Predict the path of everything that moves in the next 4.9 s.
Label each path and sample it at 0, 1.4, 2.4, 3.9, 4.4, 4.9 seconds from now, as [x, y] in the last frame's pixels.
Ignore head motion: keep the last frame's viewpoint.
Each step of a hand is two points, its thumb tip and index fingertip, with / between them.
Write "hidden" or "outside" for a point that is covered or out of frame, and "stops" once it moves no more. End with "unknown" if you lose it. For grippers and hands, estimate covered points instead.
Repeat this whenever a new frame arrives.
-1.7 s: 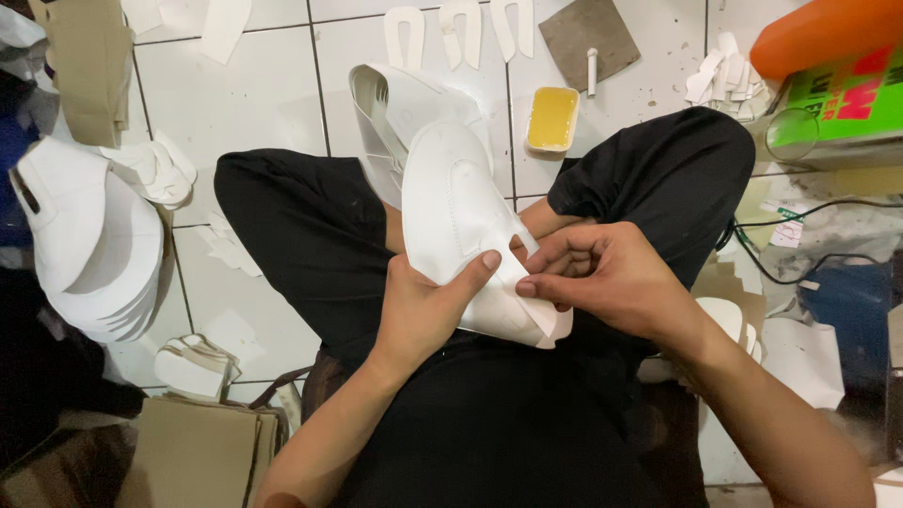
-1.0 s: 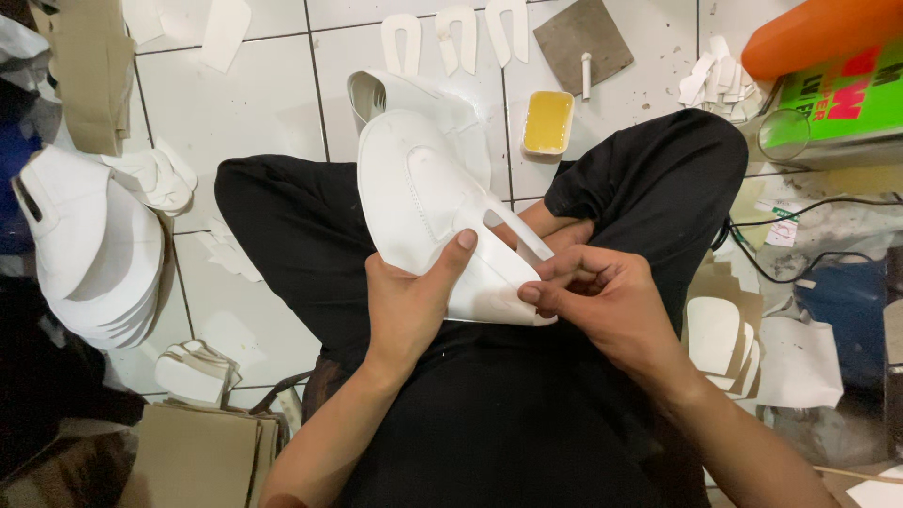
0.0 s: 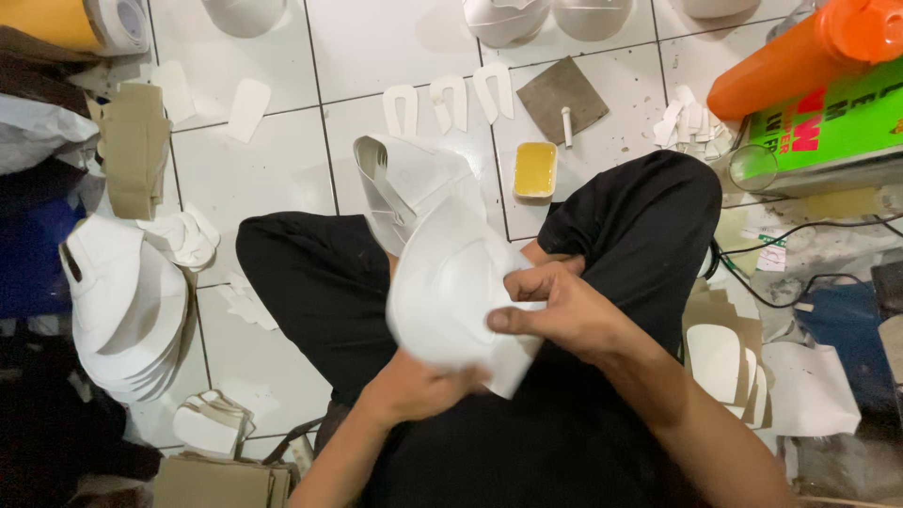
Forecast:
white shoe upper: [459, 296] [482, 296] [491, 313] [500, 335] [448, 294] [471, 298]
left hand: [486, 379]/[497, 349] [460, 322]/[459, 283] [453, 300]/[461, 318] [455, 298]/[479, 291] [426, 279]/[453, 264] [500, 321]/[481, 273]
right hand: [494, 329]/[512, 330] [515, 333]/[503, 294] [495, 356]/[501, 311] [529, 317]/[520, 279] [545, 283]/[548, 250] [498, 273]/[501, 278]

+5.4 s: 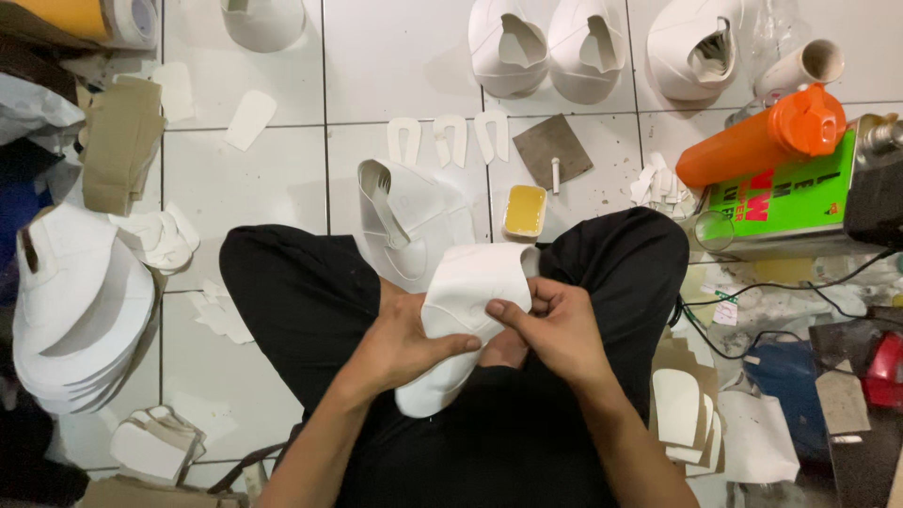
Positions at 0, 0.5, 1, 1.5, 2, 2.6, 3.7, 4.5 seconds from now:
white shoe upper: [466, 317] [493, 337] [492, 270] [513, 244] [752, 4] [694, 32] [692, 51] [692, 51]
white shoe upper: [508, 49] [508, 49] [508, 49] [508, 49] [508, 49] [508, 49] [369, 246] [328, 337]
left hand: [478, 351]/[460, 323] [460, 341]/[486, 293] [458, 266]/[451, 225] [494, 230]/[514, 222] [418, 271]/[429, 267] [364, 307]/[371, 303] [243, 253]/[312, 244] [397, 150]/[404, 128]
right hand: [486, 310]/[500, 311] [497, 372]/[496, 345] [559, 255]/[545, 230] [563, 258]/[574, 247] outside [694, 60]/[697, 55] [382, 325]/[339, 327] [490, 344]/[479, 338]

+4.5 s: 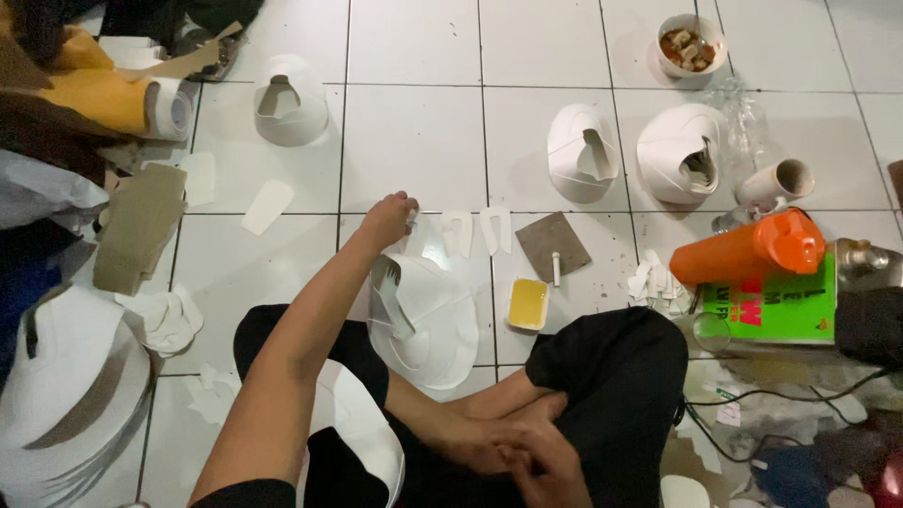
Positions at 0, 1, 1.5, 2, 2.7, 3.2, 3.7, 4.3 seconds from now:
white shoe upper: [353, 430] [353, 430] [346, 478] [424, 464] [486, 507] outside outside [465, 493]
white U-shaped eyelet strip: [416, 230] outside [551, 471] outside outside outside outside outside
left hand: [411, 238]/[419, 217] outside [332, 435]/[275, 429] [419, 447]/[426, 479] [499, 501]/outside outside outside outside
right hand: [507, 455]/[495, 447] [505, 501]/[504, 501] [550, 434]/[535, 441] outside outside outside outside outside

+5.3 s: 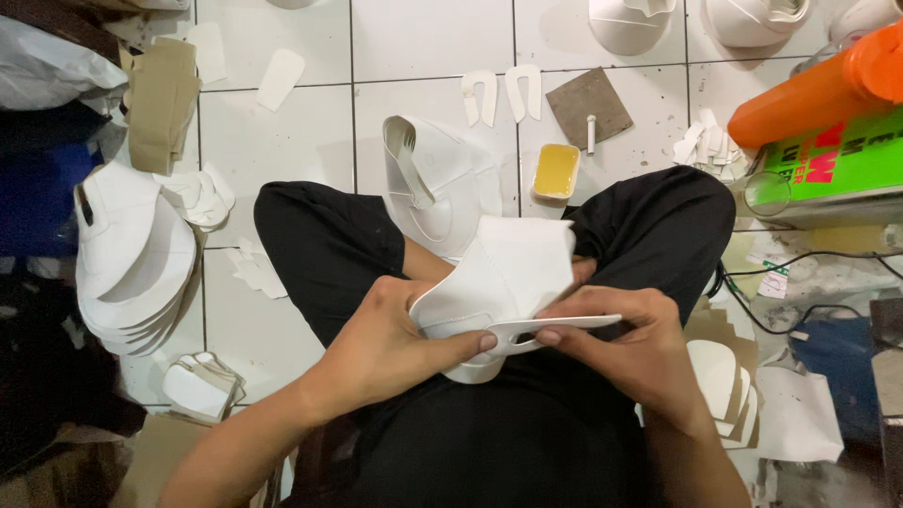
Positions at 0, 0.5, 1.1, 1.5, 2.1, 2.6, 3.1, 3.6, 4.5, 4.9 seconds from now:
white shoe upper: [497, 289] [502, 283] [493, 300] [482, 310] [479, 323] [479, 324] [498, 309] [495, 313] [503, 301] [506, 301]
white U-shaped eyelet strip: [543, 329] [549, 340] [524, 347] [521, 353] [521, 374] [529, 367] [556, 340] [568, 312] [569, 326] [569, 326]
left hand: [488, 349]/[467, 353] [493, 344]/[467, 346] [483, 361]/[475, 345] [490, 372]/[480, 352] [489, 385]/[477, 371] [485, 387]/[464, 381] [506, 355]/[507, 328] [509, 352]/[512, 324] [500, 356]/[485, 341] [498, 362]/[464, 359]
right hand: [539, 343]/[542, 329] [515, 347]/[533, 344] [516, 363]/[529, 355] [524, 362]/[541, 359] [527, 358]/[552, 368] [534, 334]/[533, 339] [526, 314]/[543, 338] [508, 325]/[510, 286] [503, 348]/[511, 321] [550, 311]/[577, 316]

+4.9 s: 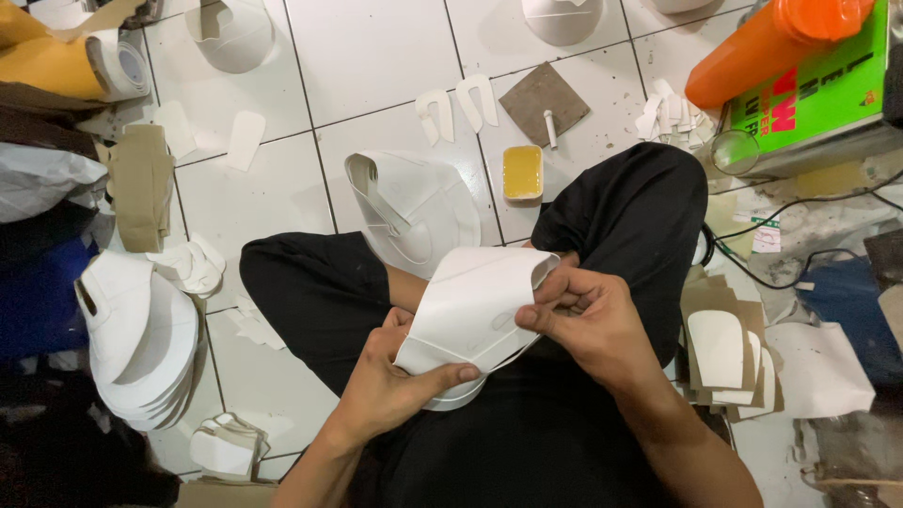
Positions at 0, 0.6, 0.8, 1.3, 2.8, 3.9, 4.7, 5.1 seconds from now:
white shoe upper: [473, 320] [470, 332] [471, 318] [445, 328] [435, 301] [448, 299] [436, 289] [425, 281]
white U-shaped eyelet strip: [539, 333] [537, 334] [536, 337] [514, 323] [504, 334] [500, 343] [494, 331] [481, 314]
left hand: [474, 383]/[442, 386] [506, 365]/[497, 343] [499, 355]/[486, 342] [478, 325]/[468, 317] [444, 334]/[463, 368] [467, 313]/[457, 332] [468, 312]/[451, 330] [459, 306]/[441, 318]
right hand: [519, 322]/[546, 322] [490, 320]/[495, 311] [489, 324]/[494, 313] [508, 403]/[491, 321] [488, 363]/[473, 331] [485, 316]/[492, 307] [488, 332]/[490, 312] [493, 342]/[491, 320]

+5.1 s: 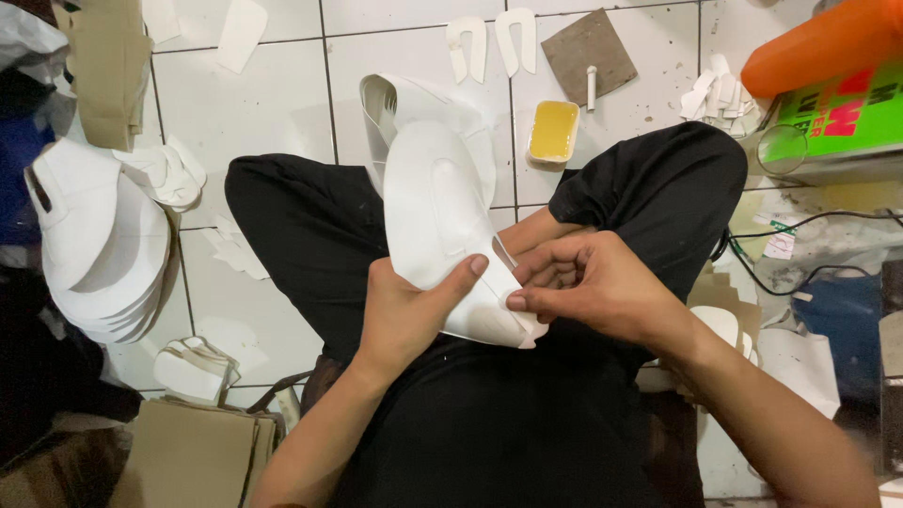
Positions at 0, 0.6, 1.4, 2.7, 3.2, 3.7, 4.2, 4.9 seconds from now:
white shoe upper: [451, 237] [435, 233] [424, 229] [489, 235] [483, 236] [480, 237] [486, 239] [522, 249]
white U-shaped eyelet strip: [508, 282] [495, 283] [479, 260] [493, 240] [491, 242] [487, 239] [488, 260] hidden
left hand: [490, 272]/[463, 280] [481, 278]/[460, 275] [389, 249]/[429, 295] [454, 269]/[456, 216] [462, 271]/[462, 229] [488, 259]/[473, 217] [479, 265]/[482, 233] [487, 226]/[488, 243]
right hand: [517, 314]/[515, 290] [497, 294]/[489, 293] [484, 284]/[490, 284] [549, 263]/[538, 235] [526, 256]/[520, 219] [500, 251]/[521, 233] [490, 272]/[505, 247] [488, 297]/[512, 274]

